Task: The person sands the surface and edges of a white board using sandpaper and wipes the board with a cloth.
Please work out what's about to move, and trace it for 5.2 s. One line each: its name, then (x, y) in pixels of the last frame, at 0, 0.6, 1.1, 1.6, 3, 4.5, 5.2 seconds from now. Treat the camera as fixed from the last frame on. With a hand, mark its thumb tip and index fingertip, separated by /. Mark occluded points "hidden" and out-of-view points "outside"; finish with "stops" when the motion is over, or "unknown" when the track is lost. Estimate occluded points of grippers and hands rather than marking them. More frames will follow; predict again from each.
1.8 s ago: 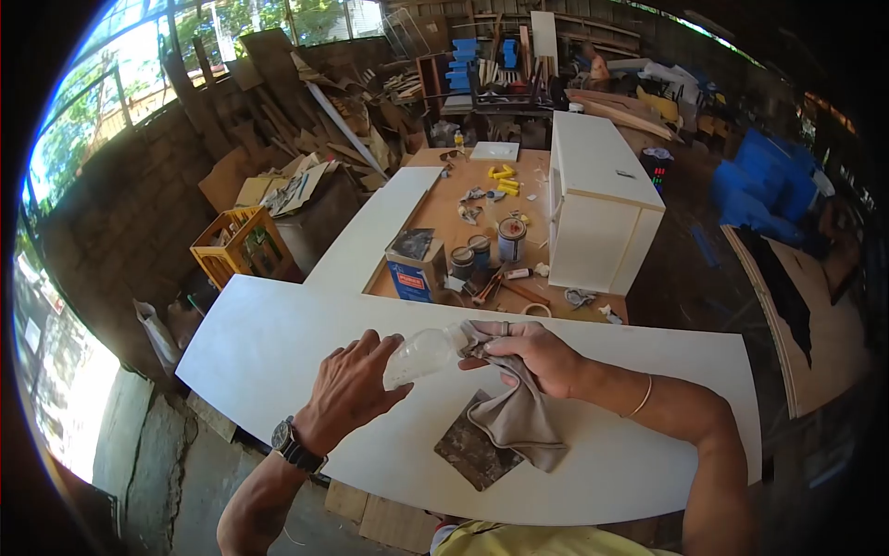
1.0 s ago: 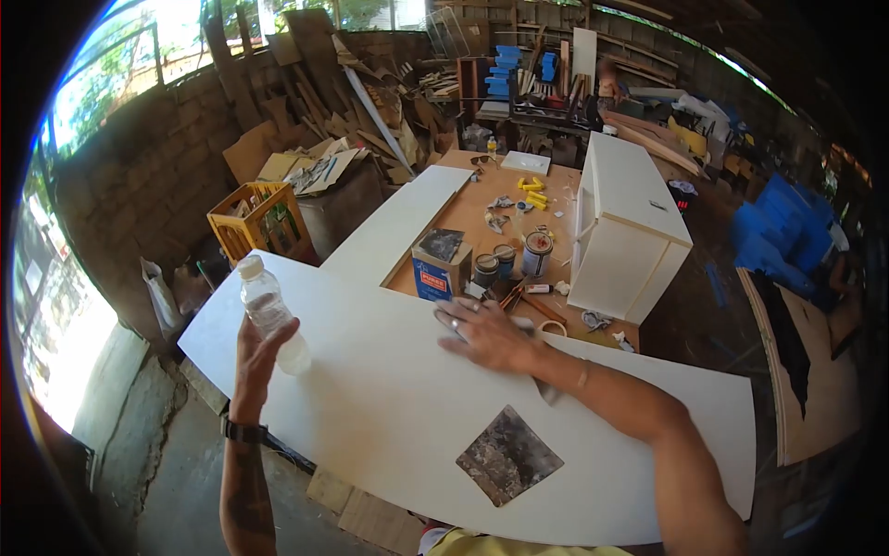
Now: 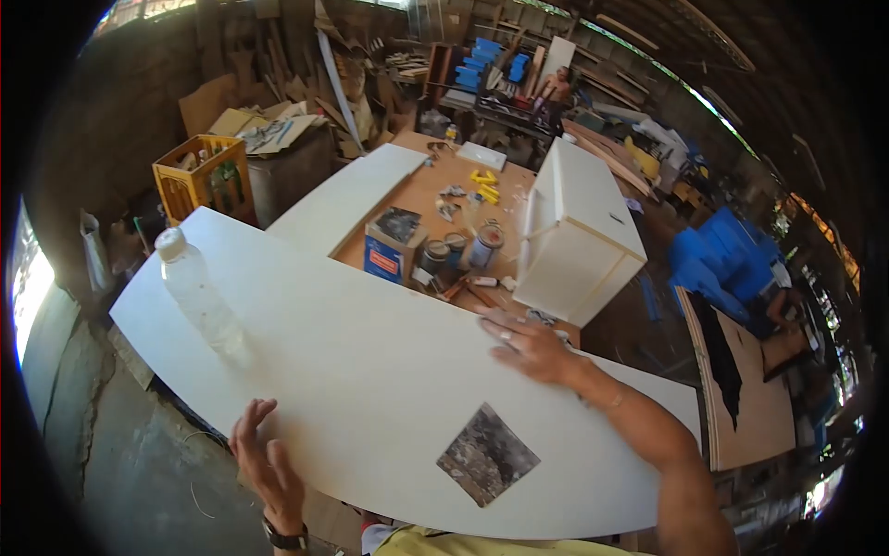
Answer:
grey cloth rag: (503, 322) (420, 297) (527, 351) hidden (637, 387) stops
dark square sandpaper sheet: (488, 455) (488, 455) (494, 451) hidden (415, 308) stops
left hand: (275, 438)/(252, 405) (296, 446)/(292, 421) (480, 482)/(454, 445) unknown
right hand: (494, 356)/(482, 320) (420, 334)/(410, 297) (529, 376)/(518, 341) unknown

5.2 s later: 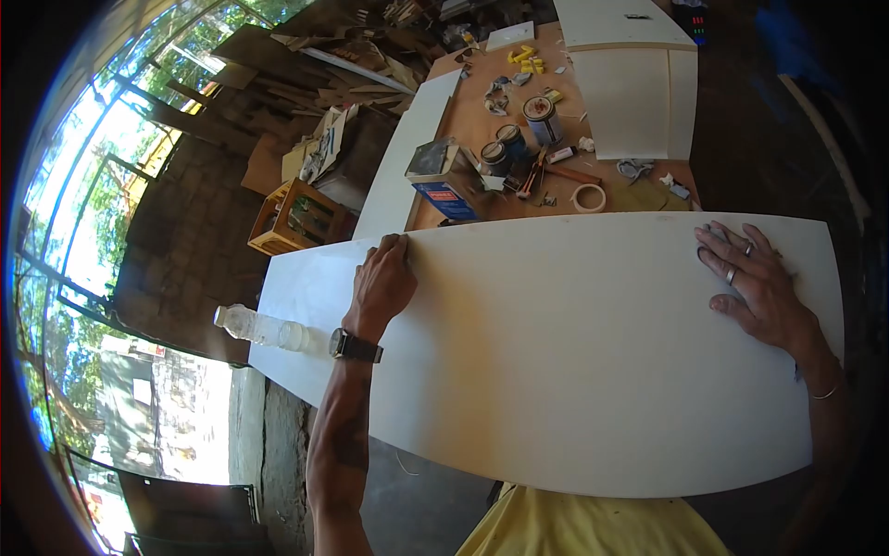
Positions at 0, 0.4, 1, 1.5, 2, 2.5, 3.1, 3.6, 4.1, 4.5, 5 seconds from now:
grey cloth rag: (714, 239) (715, 244) (716, 243) (714, 250) (718, 247) (485, 233) (421, 217) (420, 215) (418, 214) (417, 222) (407, 215)
dark square sandpaper sheet: (404, 250) (400, 245) (390, 247) (393, 250) (396, 250) (353, 347) hidden hidden (346, 360) stops
left hand: (402, 260)/(403, 236) (404, 265)/(407, 250) (375, 266)/(394, 237) (377, 270)/(395, 237) (384, 266)/(395, 238) (377, 402)/(358, 339) (332, 387)/(305, 365) (327, 380)/(301, 358) (304, 378)/(291, 362) (303, 372)/(291, 358) (304, 371)/(294, 355)
right hand: (719, 307)/(709, 253) (717, 307)/(707, 255) (716, 304)/(706, 253) (716, 305)/(706, 254) (714, 304)/(701, 253) (486, 269)/(469, 246) (421, 233)/(417, 226) (404, 231)/(401, 222) (412, 231)/(416, 222) (405, 233)/(407, 224) (409, 235)/(409, 225)

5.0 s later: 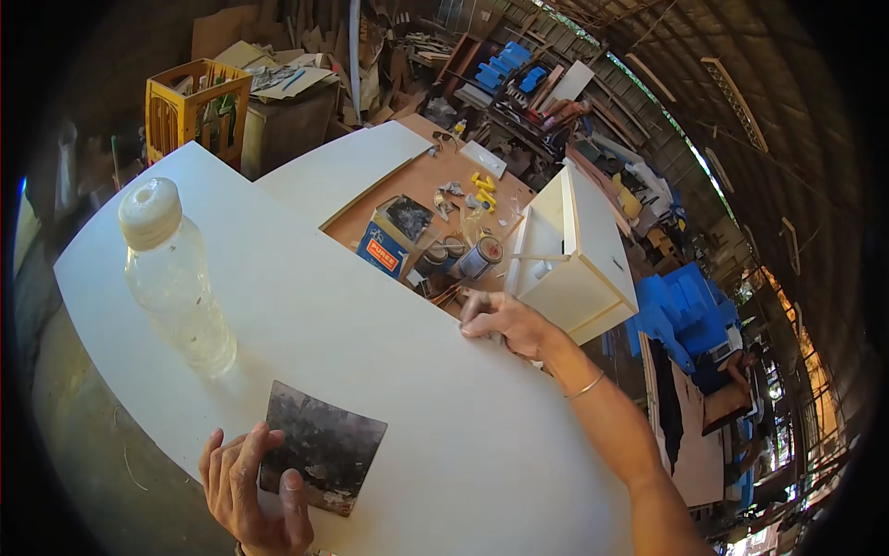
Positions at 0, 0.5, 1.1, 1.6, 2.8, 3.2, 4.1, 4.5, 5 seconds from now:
grey cloth rag: (478, 310) (484, 322) (478, 324) (464, 314) (476, 314) (561, 375) (541, 363) (533, 359) (574, 380)
dark square sandpaper sheet: (322, 448) (322, 448) (322, 448) (322, 448) (322, 448) (322, 448) (348, 449) (398, 424) (501, 414)
left hand: (279, 465)/(259, 424) (281, 469)/(257, 422) (284, 466)/(260, 418) (301, 460)/(272, 410) (375, 532)/(341, 451) (367, 533)/(339, 453) (357, 516)/(397, 442) (408, 469)/(453, 415) (508, 446)/(537, 395)
right hand: (462, 329)/(466, 318) (459, 327)/(459, 318) (450, 326)/(452, 321) (445, 321)/(449, 320) (457, 337)/(467, 325) (545, 384)/(548, 377) (528, 373)/(527, 366) (524, 377)/(518, 367) (565, 392)/(564, 383)

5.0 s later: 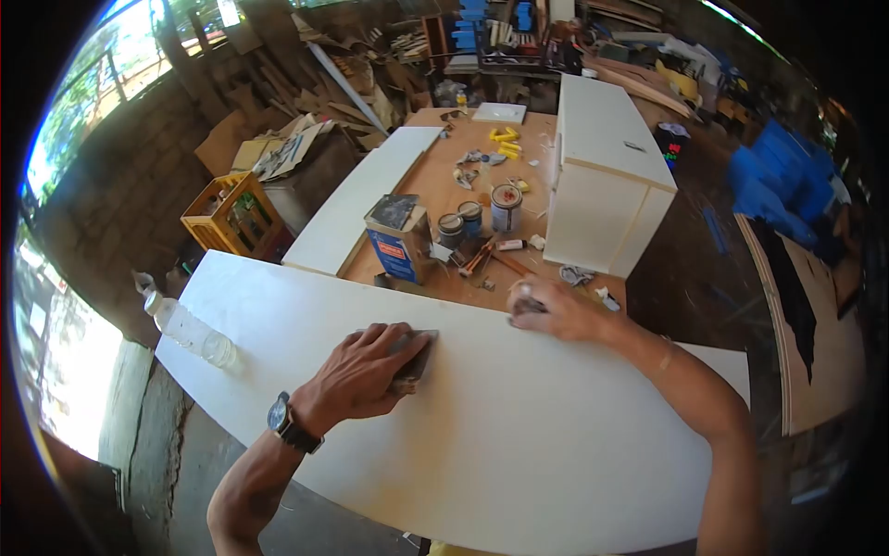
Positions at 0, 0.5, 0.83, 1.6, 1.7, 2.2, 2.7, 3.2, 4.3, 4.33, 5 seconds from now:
grey cloth rag: (526, 306) (545, 311) (541, 308) (540, 309) (540, 310) (539, 308) (540, 308) (541, 310) (530, 306) stops
dark square sandpaper sheet: (414, 359) (420, 325) (428, 324) (435, 330) (433, 326) (437, 328) (440, 330) (411, 341) (394, 314) (393, 313) (381, 324)
left hand: (404, 388)/(424, 333) (423, 334)/(440, 309) (428, 343)/(436, 312) (439, 346)/(443, 317) (437, 343)/(443, 315) (441, 346)/(445, 320) (441, 343)/(447, 318) (411, 358)/(423, 318) (397, 334)/(405, 304) (397, 332)/(405, 304) (388, 335)/(402, 308)
right hand: (513, 322)/(515, 313) (536, 321)/(539, 313) (532, 321)/(536, 314) (533, 319)/(536, 311) (532, 321)/(535, 313) (532, 322)/(535, 311) (532, 321)/(535, 313) (533, 320)/(536, 311) (527, 320)/(530, 312) stops

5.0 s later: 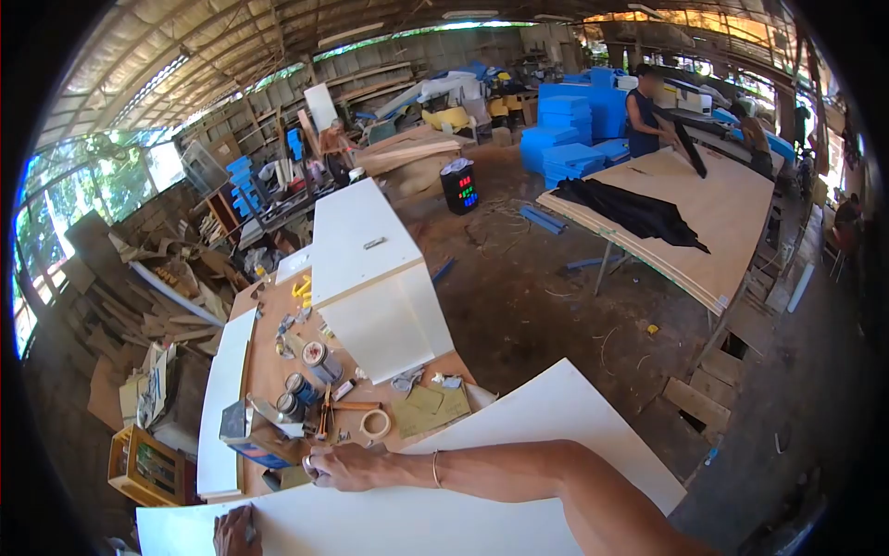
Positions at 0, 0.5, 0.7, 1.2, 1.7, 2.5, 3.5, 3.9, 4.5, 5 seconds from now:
grey cloth rag: (314, 467) (323, 466) (322, 466) (322, 466) (321, 466) (280, 486) (229, 490) (243, 486) (283, 475) (264, 475)
dark square sandpaper sheet: (250, 523) (234, 532) (230, 528) (225, 514) (230, 517) (157, 471) (187, 469) (193, 470) stops
left hand: (253, 530)/(247, 509) (232, 543)/(229, 515) (229, 541)/(227, 515) (225, 533)/(223, 506) (235, 534)/(229, 509) (167, 481)/(150, 464) (187, 471)/(197, 478) (193, 472)/(198, 475) (200, 472)/(204, 474) (203, 473)/(206, 476)
right hand: (318, 481)/(318, 472) (320, 477)/(324, 469) (320, 479)/(324, 470) (321, 478)/(323, 470) (323, 481)/(321, 471) (278, 495)/(276, 489) (229, 502)/(230, 497) (244, 501)/(249, 496) (279, 496)/(288, 490) (267, 497)/(276, 488)

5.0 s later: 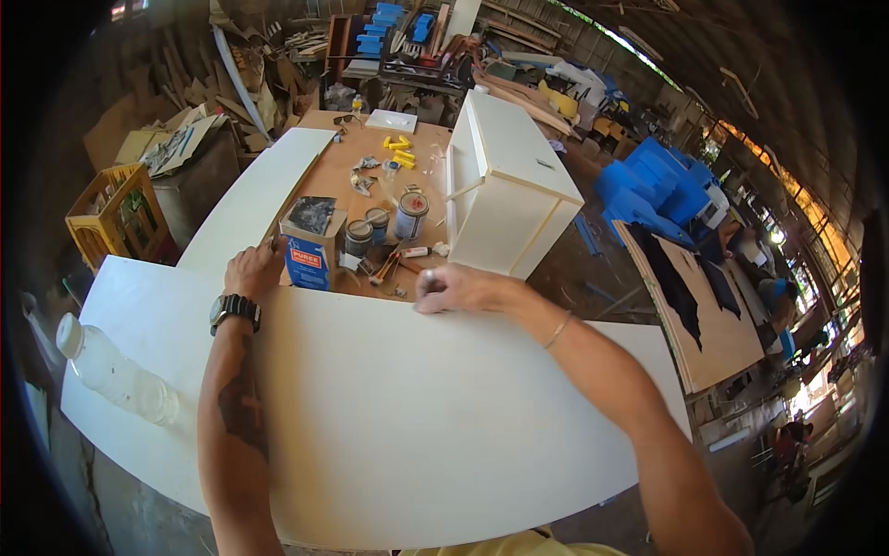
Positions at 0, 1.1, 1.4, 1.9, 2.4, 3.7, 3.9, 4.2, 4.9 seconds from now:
grey cloth rag: (429, 286) (466, 305) (438, 290) (459, 303) (425, 302) (386, 295) (400, 304) (527, 310) (560, 345)
left hand: (285, 248)/(271, 255) (278, 247)/(267, 261) (270, 259)/(270, 244) (269, 258)/(267, 245) (273, 259)/(271, 243) (276, 250)/(261, 257) (270, 255)/(271, 242) (276, 251)/(266, 248) (278, 246)/(267, 247)
right hand: (420, 312)/(425, 307) (443, 321)/(440, 313) (421, 311)/(426, 306) (438, 317)/(441, 309) (417, 314)/(422, 304) (383, 317)/(392, 305) (394, 323)/(401, 310) (511, 329)/(513, 316) (545, 379)/(549, 370)

